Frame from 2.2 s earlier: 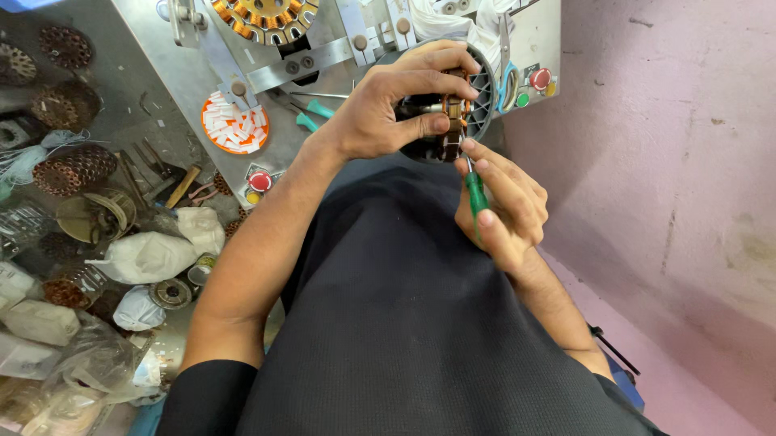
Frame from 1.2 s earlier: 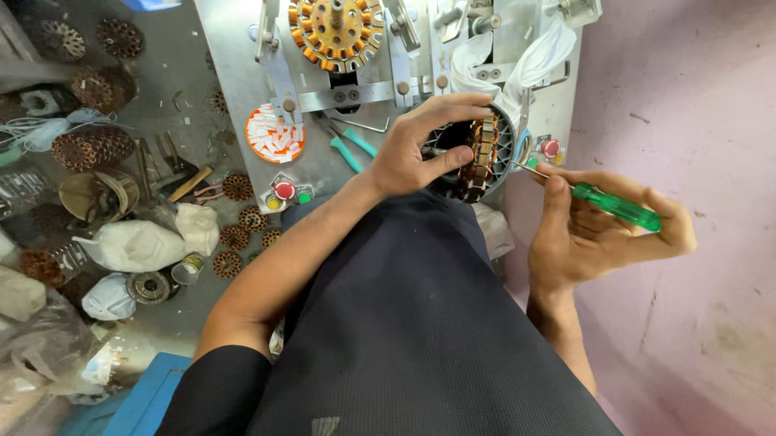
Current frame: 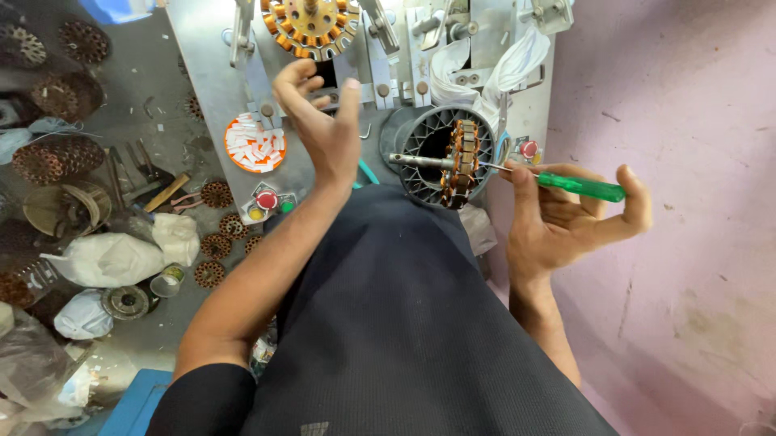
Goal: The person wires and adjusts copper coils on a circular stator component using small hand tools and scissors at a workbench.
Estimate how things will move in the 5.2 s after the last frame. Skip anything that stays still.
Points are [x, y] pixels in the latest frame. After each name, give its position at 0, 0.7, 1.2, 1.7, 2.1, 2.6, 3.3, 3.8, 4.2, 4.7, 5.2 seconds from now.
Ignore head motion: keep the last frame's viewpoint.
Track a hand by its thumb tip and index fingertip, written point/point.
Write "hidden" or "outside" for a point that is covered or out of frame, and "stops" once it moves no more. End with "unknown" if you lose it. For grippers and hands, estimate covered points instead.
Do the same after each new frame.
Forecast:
copper-wound stator with steel shaft: [462, 163] [466, 175] [461, 148] [461, 148] [461, 148] [461, 148] [461, 148] [461, 148] [467, 154] [466, 155] [461, 162]
green-handled screwdriver: [560, 182] [554, 148] [604, 185] [512, 204] [448, 217] [376, 231] [474, 223] [506, 205] [506, 203] [490, 201] [509, 163]
small white insulation piece: hidden hidden hidden hidden [271, 139] [306, 158] [428, 212] [476, 178] [482, 165] [477, 164] [472, 163]
left hand: [362, 90]/[316, 63] [463, 177]/[487, 154] [412, 152]/[418, 120] [271, 149]/[261, 139] [273, 147]/[267, 142] [303, 163]/[299, 151] [416, 216]/[415, 204] [456, 184]/[457, 157] [457, 164]/[490, 131] [460, 165]/[485, 143] [461, 164]/[482, 140]
right hand: [520, 171]/[614, 177] [513, 155]/[576, 124] [544, 173]/[610, 162] [319, 365]/[313, 362] [225, 383]/[227, 380] [335, 241]/[336, 223] [435, 215]/[442, 206] [481, 181]/[492, 173] [484, 171]/[497, 165] [478, 170]/[484, 164] [476, 171]/[483, 160]

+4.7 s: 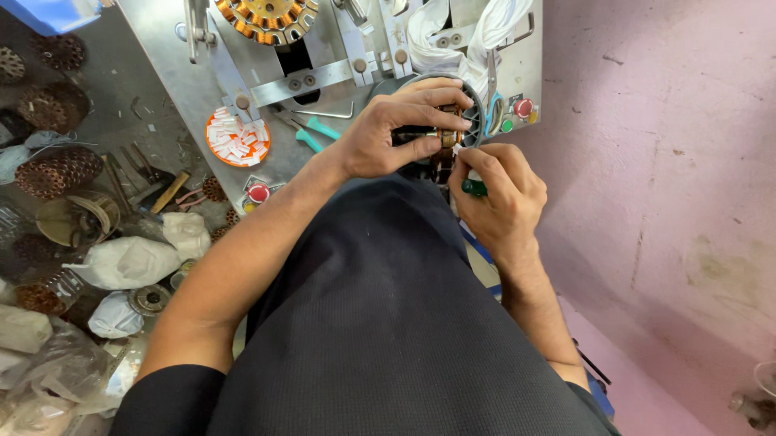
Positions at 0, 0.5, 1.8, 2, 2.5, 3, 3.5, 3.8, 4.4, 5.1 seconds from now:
copper-wound stator with steel shaft: [447, 138] [442, 147] [443, 156] [452, 136] [459, 134] [462, 134] [461, 138] [460, 138] [449, 139] [449, 139]
green-handled screwdriver: [474, 188] [494, 143] [540, 161] [525, 187] [510, 189] [516, 169] [547, 137] [531, 96] hidden hidden
left hand: [442, 150]/[464, 125] [443, 148]/[462, 123] [451, 195]/[479, 106] [450, 163]/[475, 90] [454, 141]/[471, 114] [455, 146]/[471, 120] [452, 137]/[471, 120] [452, 138]/[469, 118] [264, 134]/[255, 124] [250, 127]/[243, 123]
right hand: [460, 155]/[464, 150] [460, 154]/[466, 142] [527, 157]/[588, 144] [493, 169]/[578, 183] [485, 166]/[533, 203] [485, 152]/[536, 179] [511, 127]/[575, 130] [500, 107]/[556, 80] [464, 265]/[450, 258] [442, 283]/[434, 277]

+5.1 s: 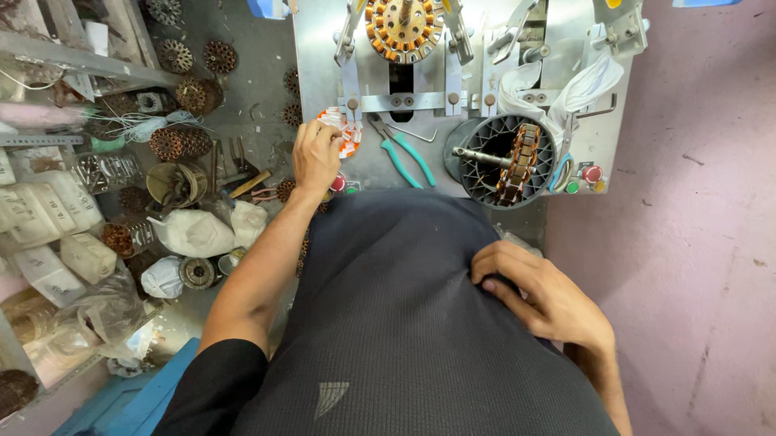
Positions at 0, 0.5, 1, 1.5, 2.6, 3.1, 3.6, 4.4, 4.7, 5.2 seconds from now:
copper-wound stator with steel shaft: [519, 163] [519, 163] [519, 163] [519, 163] [505, 181] [502, 183] [501, 188] [504, 190] stops
green-handled screwdriver: hidden hidden [511, 238] [532, 234] [535, 230] [550, 215] [564, 201] [562, 203] [563, 213] [559, 211]
small white insulation piece: hidden hidden [466, 204] [493, 200] [515, 188] [512, 187] [513, 197] [514, 201] stops
left hand: [341, 141]/[337, 137] [339, 140]/[335, 134] [459, 195]/[456, 188] [482, 202]/[486, 192] [496, 196]/[520, 175] [499, 190]/[522, 171] [494, 206]/[522, 172] stops
right hand: [491, 288]/[484, 282] [496, 301]/[492, 294] [472, 208]/[481, 194] [497, 203]/[507, 197] [515, 196]/[523, 191] [514, 195]/[518, 186] [517, 199]/[524, 190] [516, 206]/[525, 199] stops

